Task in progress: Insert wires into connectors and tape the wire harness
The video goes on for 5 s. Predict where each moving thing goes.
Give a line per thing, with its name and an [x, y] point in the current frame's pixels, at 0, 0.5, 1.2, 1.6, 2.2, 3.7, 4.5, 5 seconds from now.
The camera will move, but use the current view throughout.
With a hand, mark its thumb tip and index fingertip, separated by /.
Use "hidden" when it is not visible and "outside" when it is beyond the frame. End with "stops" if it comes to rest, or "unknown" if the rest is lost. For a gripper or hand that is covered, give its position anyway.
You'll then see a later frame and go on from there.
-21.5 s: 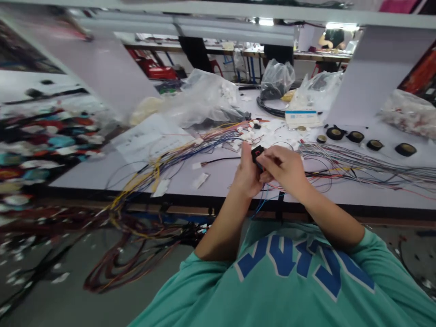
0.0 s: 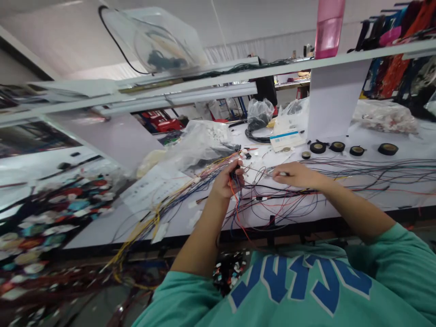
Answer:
black connector with attached wires: [234, 170] [240, 177] [259, 183] [253, 180] stops
thin white wire: [274, 172] [283, 167] [272, 166] [255, 155] [264, 179] [261, 176] [260, 180] [259, 181]
left hand: [237, 162]/[239, 165] [239, 167]/[245, 168] [263, 170]/[268, 177] [253, 167]/[259, 174] [250, 172]/[257, 174] stops
right hand: [274, 179]/[276, 184] [373, 165]/[374, 170] [273, 163]/[271, 157] [250, 160]/[249, 164] [267, 180]/[267, 183] [262, 177]/[263, 182] [262, 181]/[263, 187] [261, 183]/[264, 188]

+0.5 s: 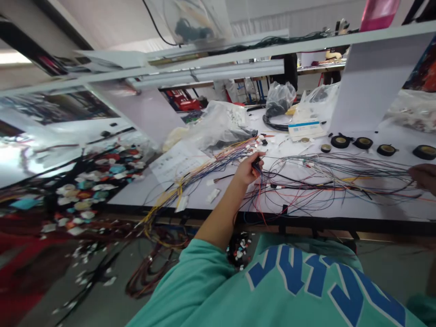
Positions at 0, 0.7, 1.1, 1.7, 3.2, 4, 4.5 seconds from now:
black connector with attached wires: [257, 163] [276, 171] [270, 168] stops
thin white wire: [300, 159] [291, 156] [275, 142] [282, 169] [279, 165] [277, 168] [277, 170]
left hand: [257, 153]/[263, 154] [282, 159]/[285, 167] [271, 155]/[277, 162] [267, 160]/[275, 162] stops
right hand: [406, 169]/[405, 175] [293, 153]/[291, 147] [271, 147]/[269, 151] [284, 169]/[283, 173] [280, 166]/[281, 171] [280, 170]/[280, 176] [279, 172]/[281, 177]

